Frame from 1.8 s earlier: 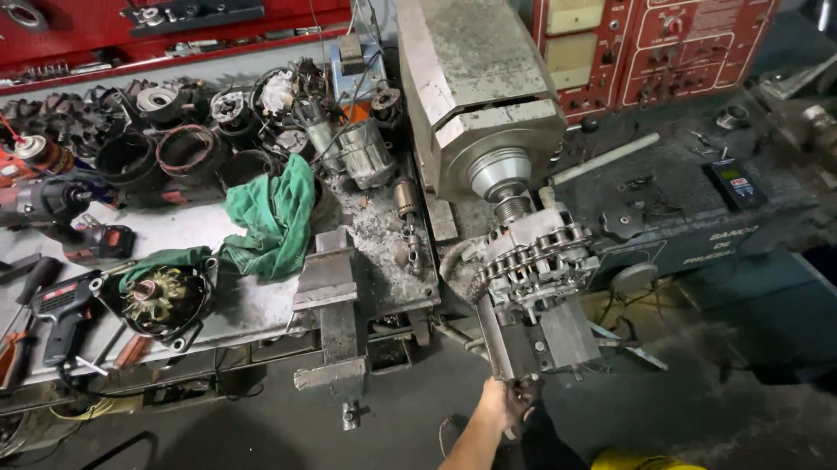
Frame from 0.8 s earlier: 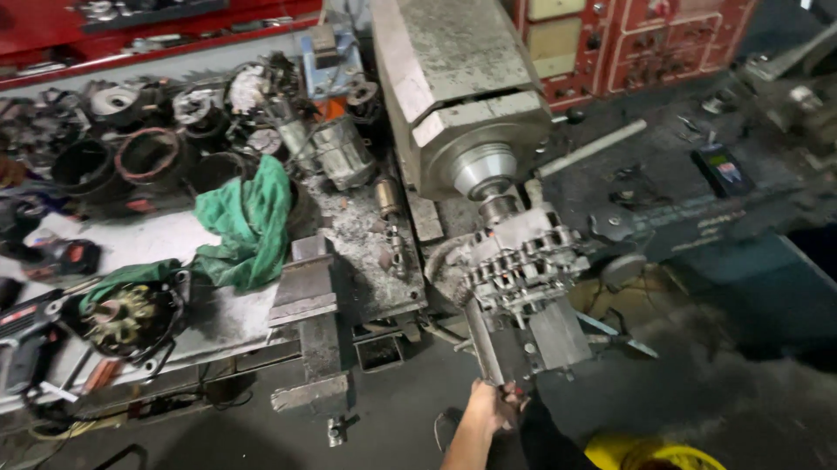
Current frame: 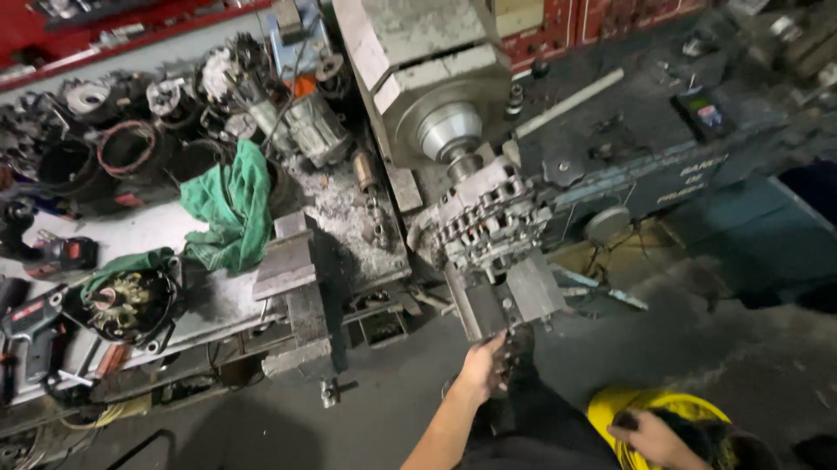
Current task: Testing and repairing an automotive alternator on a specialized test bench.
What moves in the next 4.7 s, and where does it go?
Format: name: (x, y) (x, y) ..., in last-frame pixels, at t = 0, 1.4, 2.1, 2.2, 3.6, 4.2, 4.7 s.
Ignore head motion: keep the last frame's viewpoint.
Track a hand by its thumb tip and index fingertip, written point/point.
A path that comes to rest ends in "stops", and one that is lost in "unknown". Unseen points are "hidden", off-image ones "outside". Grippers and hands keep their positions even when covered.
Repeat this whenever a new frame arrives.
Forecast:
left hand: (499, 336)/(508, 339) (606, 248)/(576, 213) (506, 285)/(512, 277) (514, 275)/(522, 269) (582, 210)/(545, 183) (711, 235)/(708, 212) (616, 188)/(603, 177)
right hand: (613, 430)/(614, 424) (671, 295)/(658, 290) outside outside (778, 289)/(762, 302) (733, 399)/(718, 409) (694, 415)/(683, 416)

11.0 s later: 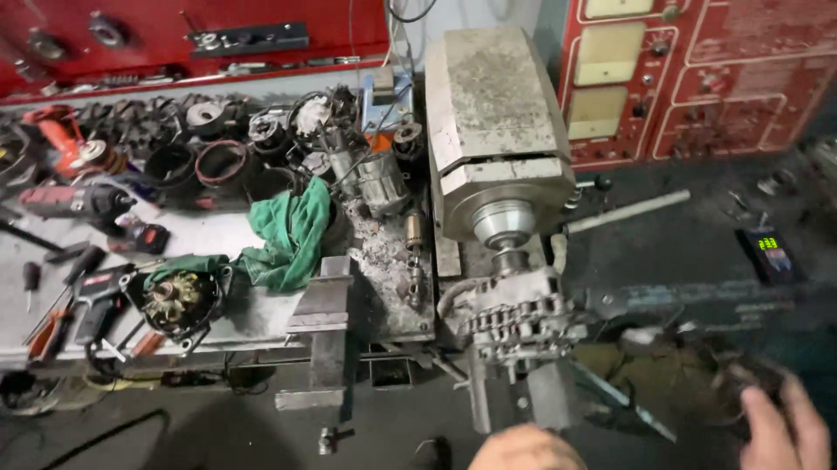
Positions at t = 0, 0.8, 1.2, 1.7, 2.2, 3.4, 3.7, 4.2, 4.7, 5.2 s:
black plug connector with wires and test bulb: (748, 381) (478, 358) (469, 320) (468, 314) (457, 316) (465, 328) (476, 338) (485, 339) (476, 329) (475, 328)
left hand: (546, 463)/(565, 462) (454, 372)/(451, 356) (453, 330)/(449, 318) (453, 321)/(445, 314) (451, 331)/(437, 319) (447, 332)/(448, 332) (470, 351)/(466, 341) (485, 358)/(471, 339) (471, 335)/(464, 334) (478, 339)/(467, 334)
right hand: (740, 395)/(735, 364) (484, 378)/(493, 364) (477, 334)/(482, 333) (473, 328)/(479, 327) (465, 325)/(478, 325) (478, 330)/(500, 324) (480, 347)/(484, 330) (487, 344)/(485, 323) (489, 334)/(491, 324) (485, 329)/(485, 321)

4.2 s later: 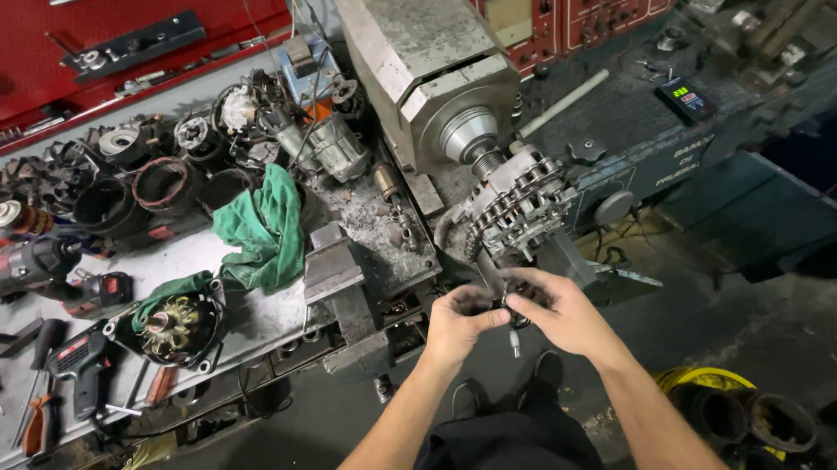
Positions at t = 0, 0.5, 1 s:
left hand: (511, 316)/(490, 302) (495, 296)/(488, 297) (503, 299)/(490, 297)

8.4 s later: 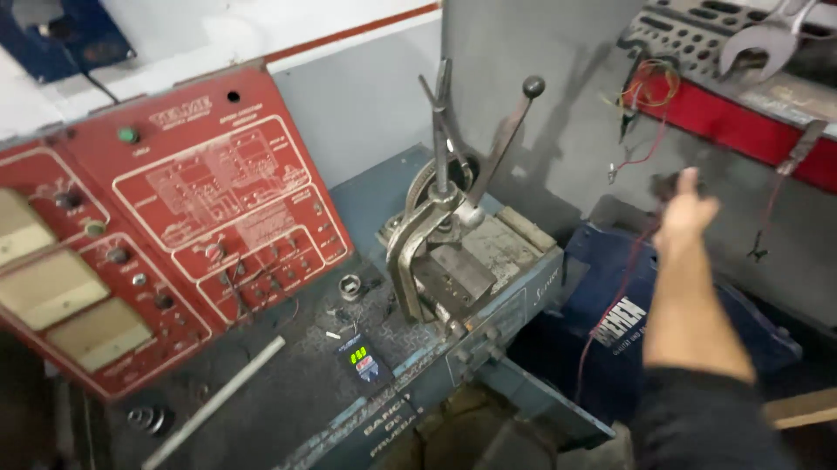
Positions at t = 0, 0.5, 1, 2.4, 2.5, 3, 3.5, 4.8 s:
metal alligator clamp with red test lead: (677, 189) (628, 315) (507, 466) outside outside outside outside outside
right hand: (695, 170)/(690, 188) (639, 321)/(626, 322) outside outside outside outside outside outside

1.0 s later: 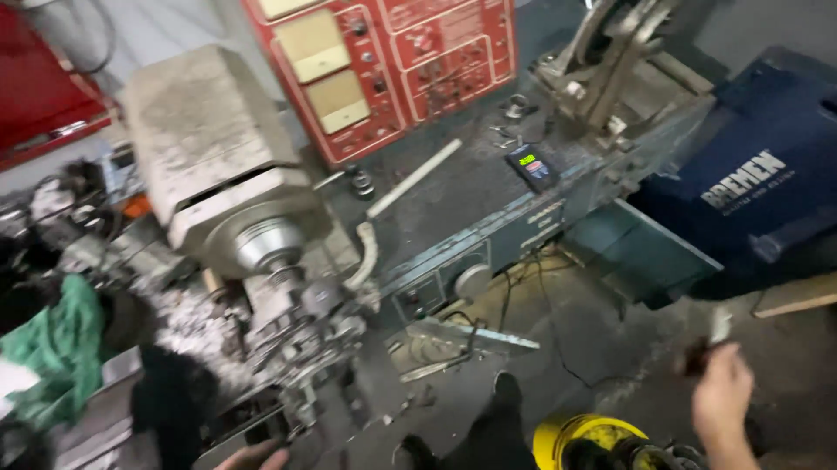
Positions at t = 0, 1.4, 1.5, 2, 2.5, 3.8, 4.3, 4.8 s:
black plug connector with wires and test bulb: hidden (258, 378) (265, 376) (248, 385) (244, 384) (237, 395) (241, 388) (235, 392)
metal alligator clamp with red test lead: (715, 333) (326, 391) (313, 387) (273, 378) (274, 371) (287, 369) (269, 369) (252, 377)
left hand: (280, 454)/(275, 449) (247, 362)/(235, 332) (261, 354)/(254, 326) (239, 359)/(230, 340) (235, 362)/(226, 341) (228, 367)/(218, 349) (235, 365)/(226, 342) (229, 369)/(218, 343)
right hand: (731, 345)/(699, 354) (327, 426)/(333, 413) (309, 415)/(324, 428) (268, 404)/(299, 426) (275, 395)/(301, 417) (283, 388)/(303, 418) (258, 388)/(287, 427) (242, 397)/(287, 429)

